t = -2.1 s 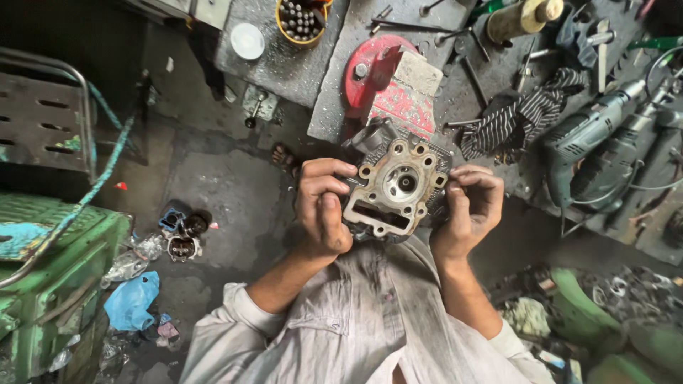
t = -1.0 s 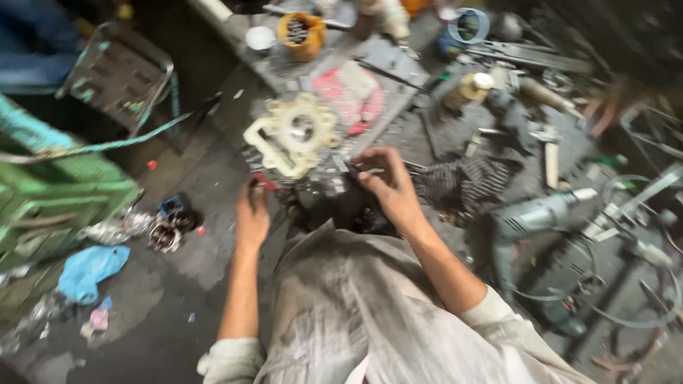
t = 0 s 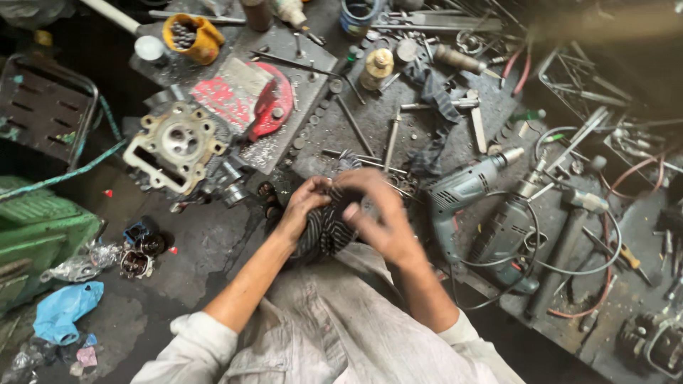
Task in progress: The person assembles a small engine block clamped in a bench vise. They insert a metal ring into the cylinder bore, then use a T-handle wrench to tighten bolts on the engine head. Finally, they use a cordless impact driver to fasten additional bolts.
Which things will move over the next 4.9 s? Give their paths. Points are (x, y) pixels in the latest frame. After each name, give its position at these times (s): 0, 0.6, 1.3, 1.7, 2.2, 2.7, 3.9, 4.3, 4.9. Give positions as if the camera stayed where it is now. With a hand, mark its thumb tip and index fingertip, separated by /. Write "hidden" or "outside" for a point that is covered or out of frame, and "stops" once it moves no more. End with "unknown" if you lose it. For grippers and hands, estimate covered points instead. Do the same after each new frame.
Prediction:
black-and-white striped rag: (329, 222) (301, 191) (287, 150) (258, 112) stops
steel T-handle wrench: (392, 144) (410, 136) (433, 127) (250, 143) (204, 166) (212, 194) (195, 180) (283, 207) (246, 160)
left hand: (322, 197)/(330, 182) (314, 164)/(317, 151) (344, 151)/(344, 124) (288, 197)/(292, 192) (242, 213)/(250, 216) (124, 154)/(123, 150) (176, 226)/(165, 258) (132, 230)/(140, 157) (183, 61)/(193, 116)
right hand: (349, 213)/(346, 189) (391, 125)/(410, 124) (426, 112)/(422, 97) (266, 156)/(250, 132) (229, 154)/(197, 132) (229, 183)/(200, 148) (216, 173)/(198, 122) (304, 219)/(293, 162) (316, 128)/(326, 99)

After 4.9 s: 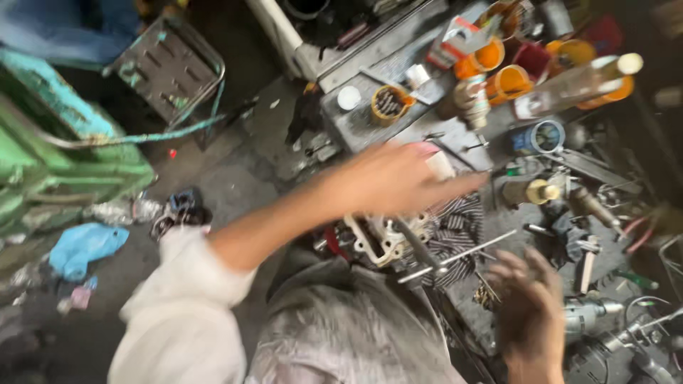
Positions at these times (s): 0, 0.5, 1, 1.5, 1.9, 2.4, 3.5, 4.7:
steel T-handle wrench: (424, 251) (403, 271) (438, 276) (422, 253) (408, 281) (444, 264) (446, 281) (560, 266)
left hand: (471, 193)/(416, 210) (339, 280)/(338, 251) (533, 270)/(511, 271) (421, 311)/(388, 319) (355, 317)/(371, 262) (539, 255)/(518, 242) (537, 257)/(536, 214) (305, 213)/(296, 202)
right hand: (526, 269)/(527, 237) (414, 293)/(432, 235) (459, 276)/(431, 272) (487, 318)/(476, 263) (447, 304)/(442, 244) (467, 262)/(431, 257) (461, 285)/(451, 283) (531, 261)/(544, 256)

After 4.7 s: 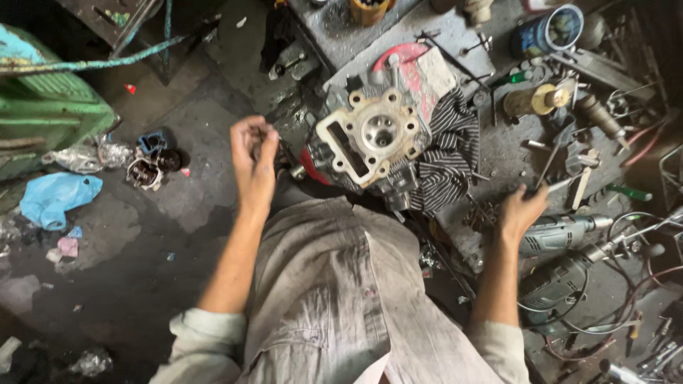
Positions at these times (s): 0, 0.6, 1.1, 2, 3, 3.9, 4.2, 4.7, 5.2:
metal engine cylinder head: (372, 137) (372, 137) (372, 137) (372, 137) (372, 137) (372, 137) (367, 122) (411, 126) (390, 96)
black-and-white striped rag: (448, 155) (482, 165) (394, 134) (518, 179) (499, 175) stops
left hand: (274, 135)/(262, 122) (270, 127)/(256, 114) (288, 130)/(280, 114) (286, 162)/(293, 134) (323, 175)/(330, 185) (285, 128)/(293, 121) (291, 33)/(304, 43) (354, 117)/(335, 98) (388, 133)/(409, 116)
right hand: (526, 182)/(539, 176) (518, 184)/(530, 182) (405, 176)/(400, 117) (543, 168)/(574, 137) (378, 151)/(380, 124) (385, 157)/(382, 132) (387, 154)/(380, 143) (506, 59)/(467, 51) (309, 58)/(319, 50)

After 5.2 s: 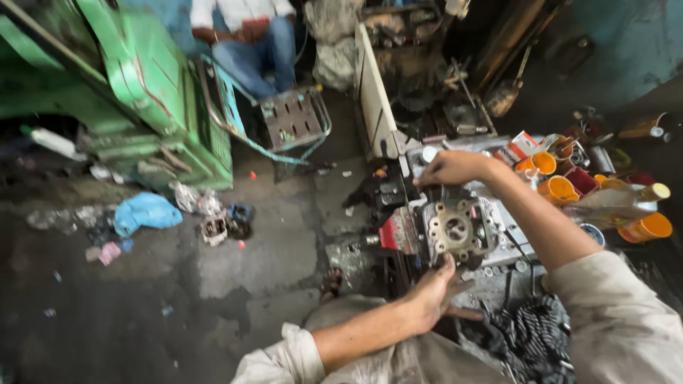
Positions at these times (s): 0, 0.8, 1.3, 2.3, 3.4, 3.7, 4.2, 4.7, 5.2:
black-and-white striped rag: (528, 333) (528, 333) (528, 333) (528, 333) (528, 333) (528, 333) (528, 333) (486, 322) (507, 317)
left hand: (449, 251)/(465, 255) (345, 236)/(362, 241) (389, 251)/(411, 264) (391, 258)/(405, 263) (338, 199)/(353, 202) (338, 196)/(351, 196) (408, 288)/(410, 297) (459, 310)/(466, 309) (501, 324)/(507, 306)
right hand: (415, 186)/(419, 188) (499, 267)/(467, 292) (469, 256)/(452, 279) (461, 255)/(442, 270) (464, 254)/(454, 260) (472, 276)/(464, 277) (511, 309)/(508, 304) (492, 359)/(520, 328) (519, 357)/(546, 354)

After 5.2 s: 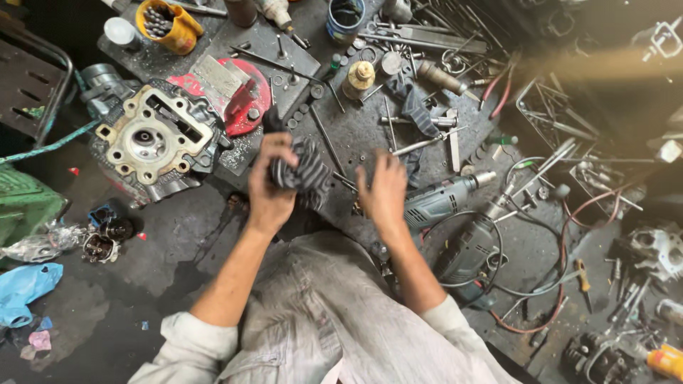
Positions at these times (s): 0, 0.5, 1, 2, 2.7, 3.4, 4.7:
black-and-white striped rag: (299, 171) (302, 129) stops
steel T-handle wrench: (414, 147) hidden hidden (201, 206) (170, 154) (161, 204) (130, 194)
left hand: (308, 173)/(295, 157) (288, 221)/(293, 199) (172, 219)/(196, 198) (180, 191)/(135, 140) (104, 170)/(101, 140) (165, 261)/(144, 218) (120, 272)/(81, 188)
right hand: (361, 171)/(379, 151) (424, 144)/(438, 134) (438, 115)/(445, 102) (247, 178)/(226, 163) (223, 146)/(229, 104) (242, 164)/(238, 135) (249, 203)/(241, 149)

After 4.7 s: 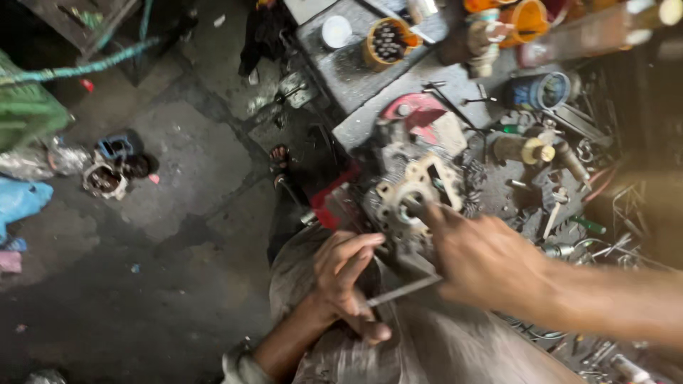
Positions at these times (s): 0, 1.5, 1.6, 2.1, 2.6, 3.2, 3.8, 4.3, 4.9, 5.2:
black-and-white striped rag: (477, 187) (477, 187) (477, 187) (477, 187) (477, 187) (520, 251) (418, 219) (457, 251) (417, 197) (444, 210)
steel T-handle wrench: (427, 267) (456, 241) (462, 237) (544, 280) (535, 234) (530, 211) stops
left hand: (388, 327)/(367, 242) (542, 209)/(522, 177) (539, 219)/(511, 202) (404, 125)/(412, 113) (356, 211)/(365, 179) (358, 202)/(359, 178) (365, 195)/(356, 178) (359, 181)/(350, 168) (350, 164)/(338, 156) (347, 158)/(336, 151)
right hand: (458, 266)/(442, 203) (459, 222)/(438, 223) (468, 217)/(440, 217) (561, 322)/(526, 312) (500, 229)/(531, 227) (509, 258)/(531, 246) (407, 242)/(414, 200) (444, 231)/(443, 201) (409, 191)/(416, 162) (445, 176)/(448, 161)

